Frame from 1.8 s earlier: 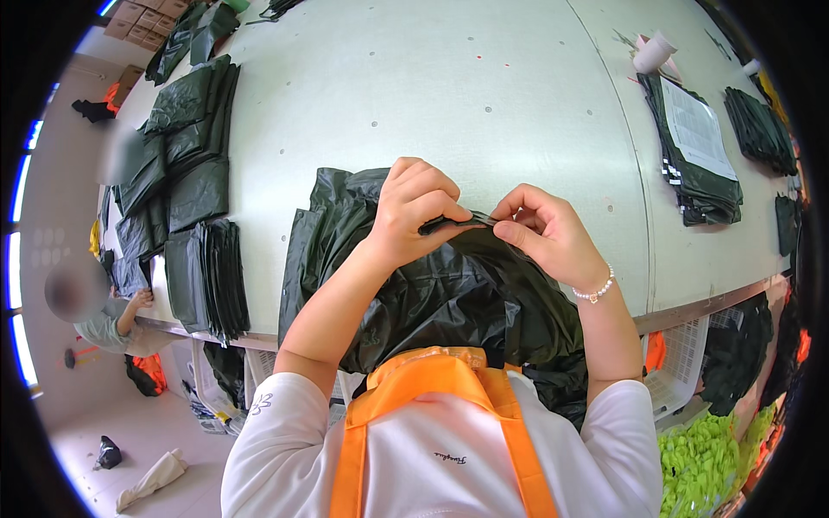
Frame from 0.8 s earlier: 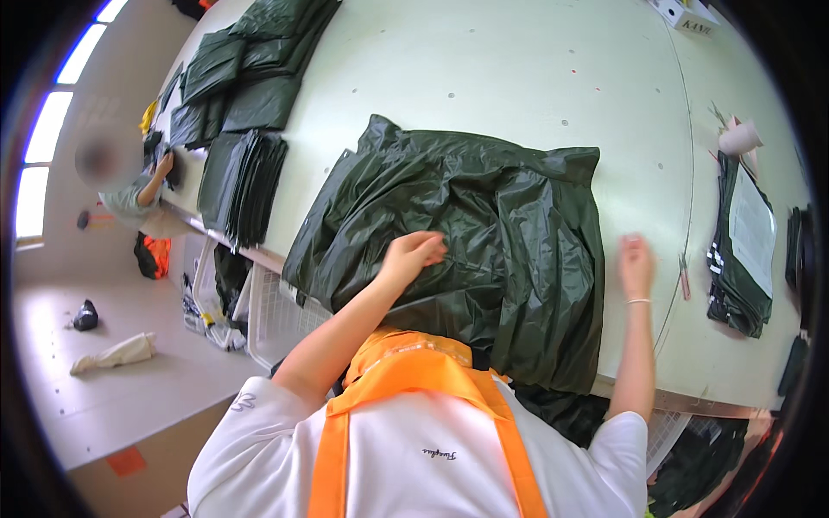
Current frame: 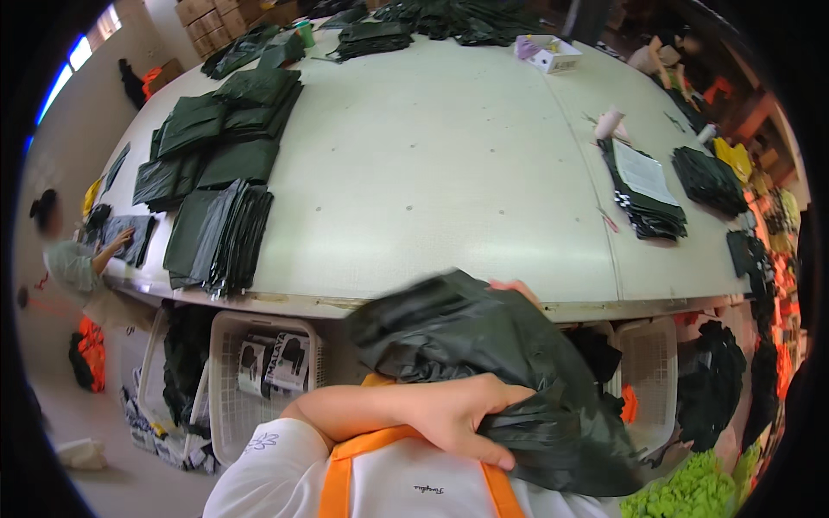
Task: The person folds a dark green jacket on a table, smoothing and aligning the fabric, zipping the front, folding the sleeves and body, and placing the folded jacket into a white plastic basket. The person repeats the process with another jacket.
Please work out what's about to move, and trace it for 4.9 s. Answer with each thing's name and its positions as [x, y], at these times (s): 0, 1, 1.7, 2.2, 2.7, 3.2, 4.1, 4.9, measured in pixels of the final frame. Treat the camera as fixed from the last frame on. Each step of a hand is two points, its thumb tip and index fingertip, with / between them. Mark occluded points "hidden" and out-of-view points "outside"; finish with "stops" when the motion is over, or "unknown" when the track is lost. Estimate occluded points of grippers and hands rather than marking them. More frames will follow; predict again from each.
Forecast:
dark green jacket: [499, 369] [407, 238] [425, 228] [443, 212] [456, 223] [456, 227] [454, 212] [449, 209]
left hand: [510, 460]/[534, 431] outside [399, 318]/[380, 287] [386, 248]/[372, 236] [370, 281]/[371, 293] [375, 282]/[384, 299] [367, 276]/[371, 284] [443, 272]/[445, 275]

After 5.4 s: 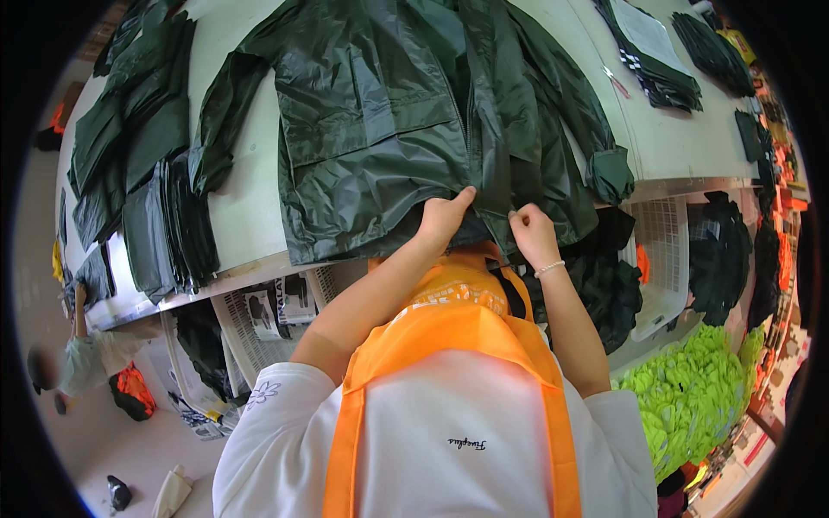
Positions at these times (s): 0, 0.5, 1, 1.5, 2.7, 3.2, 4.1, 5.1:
dark green jacket: [427, 117] [425, 123] [427, 120] [432, 130] [429, 135] [410, 125] [404, 109] [410, 98]
left hand: [473, 191]/[468, 201] [481, 196]/[476, 206] [482, 183]/[469, 205] [455, 189]/[456, 193] [456, 225]/[447, 216] [449, 264]/[435, 242] [308, 134]/[276, 150] [294, 117]/[246, 130]
right hand: [515, 212]/[522, 214] [480, 189]/[489, 193] [473, 196]/[481, 198] [476, 235]/[471, 238] [467, 221]/[468, 223] [461, 155]/[461, 150] [477, 59]/[480, 36] [520, 105]/[524, 82]

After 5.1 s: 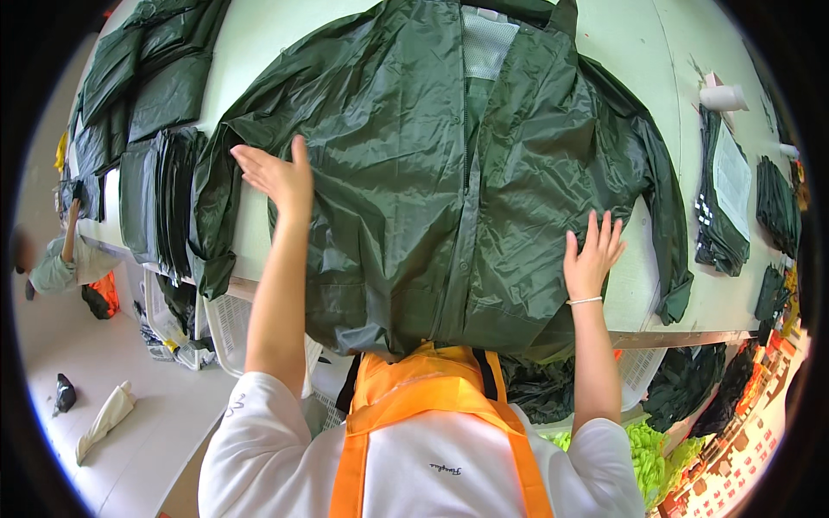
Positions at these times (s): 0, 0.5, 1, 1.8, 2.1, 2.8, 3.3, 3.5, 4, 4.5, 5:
dark green jacket: [453, 181] [436, 192] [437, 192] [443, 195] [439, 189] [436, 185] [438, 192] [433, 180] [431, 196] [435, 196] [445, 191]
left hand: [315, 141]/[255, 141] [458, 277]/[449, 219] [457, 289]/[448, 233] [430, 142]/[407, 134] [443, 91]/[421, 104] [434, 82]/[434, 97] [435, 83]/[434, 96] [423, 108]/[410, 124] [436, 222]/[425, 237] [419, 194]/[420, 209] [346, 85]/[326, 94]
right hand: [568, 231]/[587, 210] [507, 218]/[520, 201] [465, 217]/[469, 212] [467, 93]/[476, 94] [456, 100]/[457, 96] [446, 102]/[443, 97] [450, 104]/[450, 100] [447, 168]/[463, 161] [449, 221]/[453, 218] [433, 227]/[443, 225] [571, 120]/[581, 120]

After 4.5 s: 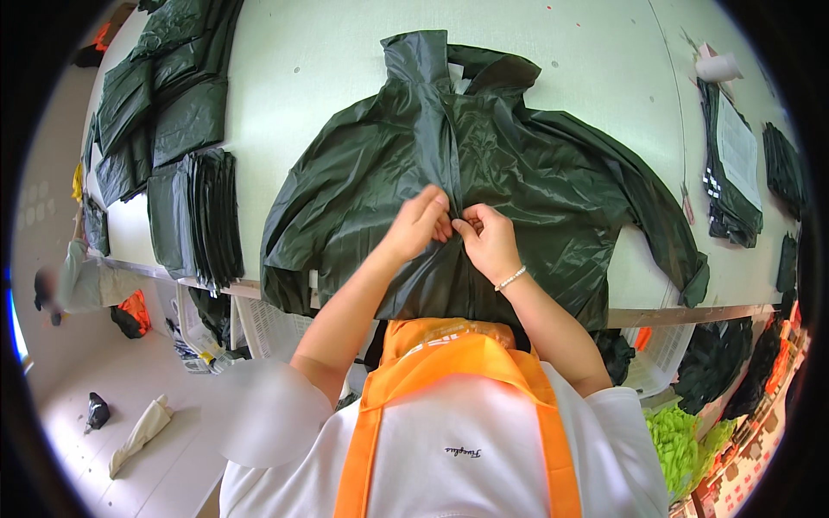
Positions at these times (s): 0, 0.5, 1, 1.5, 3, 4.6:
dark green jacket: [453, 194] [462, 189] [469, 183] [467, 189] [465, 150] [480, 195]
left hand: [439, 194]/[442, 208] [360, 99]/[343, 109] [363, 128]/[343, 103] [372, 237]/[345, 209] [468, 168]/[462, 186] [448, 314]/[456, 317]
right hand: [454, 223]/[464, 221] [572, 110]/[582, 109] [604, 121]/[615, 107] [578, 236]/[601, 213] [471, 189]/[475, 189] [464, 323]/[456, 316]

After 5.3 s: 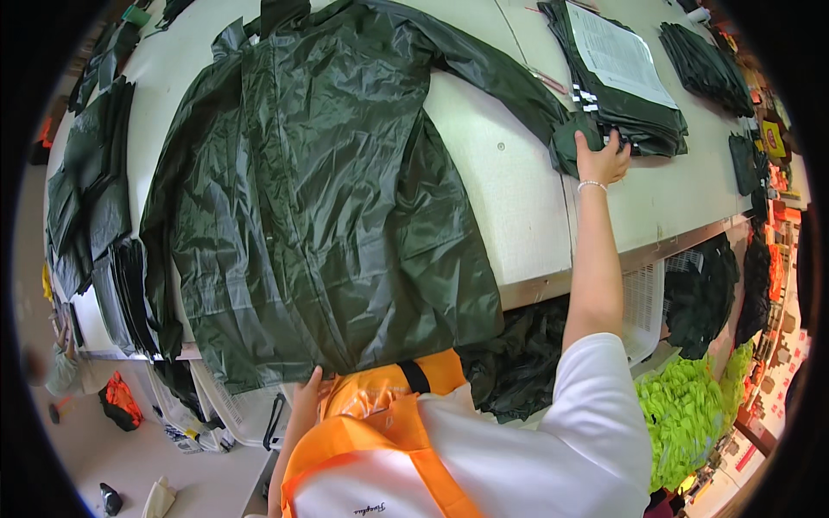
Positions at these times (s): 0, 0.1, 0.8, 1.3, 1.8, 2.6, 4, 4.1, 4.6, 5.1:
dark green jacket: [317, 201] [321, 194] [303, 212] [240, 254] [210, 284] [181, 322] [185, 290] [186, 292] [185, 291] [176, 300]
small thread snips: [549, 82] [548, 81] [361, 181] [296, 294] [204, 343] [206, 335] [192, 336] [191, 339] [190, 339] [195, 331]
left hand: [320, 372]/[322, 373] [308, 374]/[304, 382] [325, 372]/[307, 344] [159, 354]/[142, 339] [185, 361]/[178, 358] [182, 373]/[174, 338] [177, 340]/[184, 333] [178, 341]/[183, 333] [179, 341]/[184, 335] [156, 345]/[162, 342]
right hand: [587, 131]/[607, 127] [566, 95]/[564, 85] [354, 181]/[356, 175] [298, 293]/[281, 280] [197, 349]/[192, 337] [192, 330]/[199, 331] [189, 347]/[189, 332] [189, 349]/[191, 337] [188, 348]/[190, 340] [195, 351]/[189, 339]

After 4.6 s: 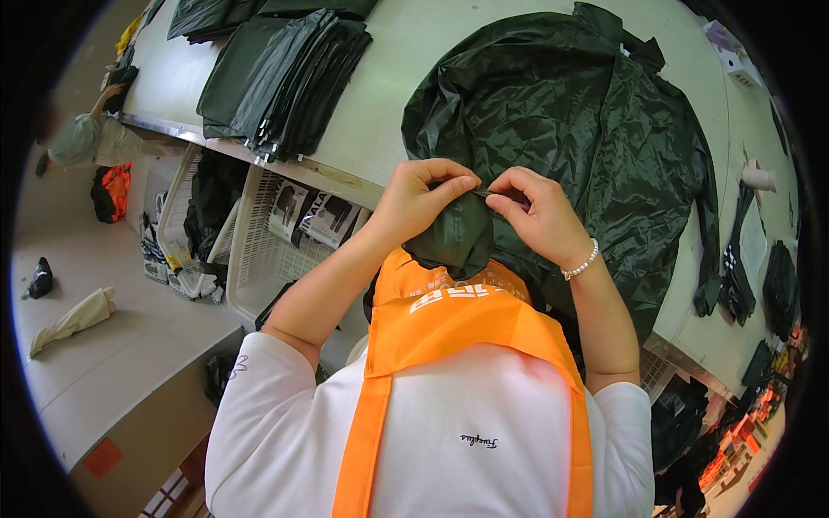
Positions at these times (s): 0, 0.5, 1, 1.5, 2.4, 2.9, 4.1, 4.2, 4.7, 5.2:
dark green jacket: [589, 168] [587, 169] [584, 190] [575, 195] [555, 186] [548, 190] [565, 183] [583, 187] [613, 193] [613, 170]
small thread snips: [503, 196] [505, 192] [528, 167] [509, 178] [551, 236] [532, 267] [486, 258] [543, 261] [622, 289] [716, 285]
left hand: [468, 182]/[470, 180] [430, 157]/[436, 160] [415, 238]/[396, 173] [447, 160]/[443, 139] [427, 225]/[422, 203] [435, 241]/[422, 234] [390, 258]/[398, 230] [378, 287]/[409, 230] [543, 246]/[548, 201] [552, 208]/[553, 162]
right hand: [492, 202]/[499, 197] [477, 209]/[474, 189] [503, 154]/[510, 154] [489, 171]/[499, 171] [532, 222]/[545, 231] [499, 277]/[526, 250] [480, 267]/[496, 252] [527, 267]/[543, 251] [629, 293]/[638, 277] [713, 267]/[713, 268]

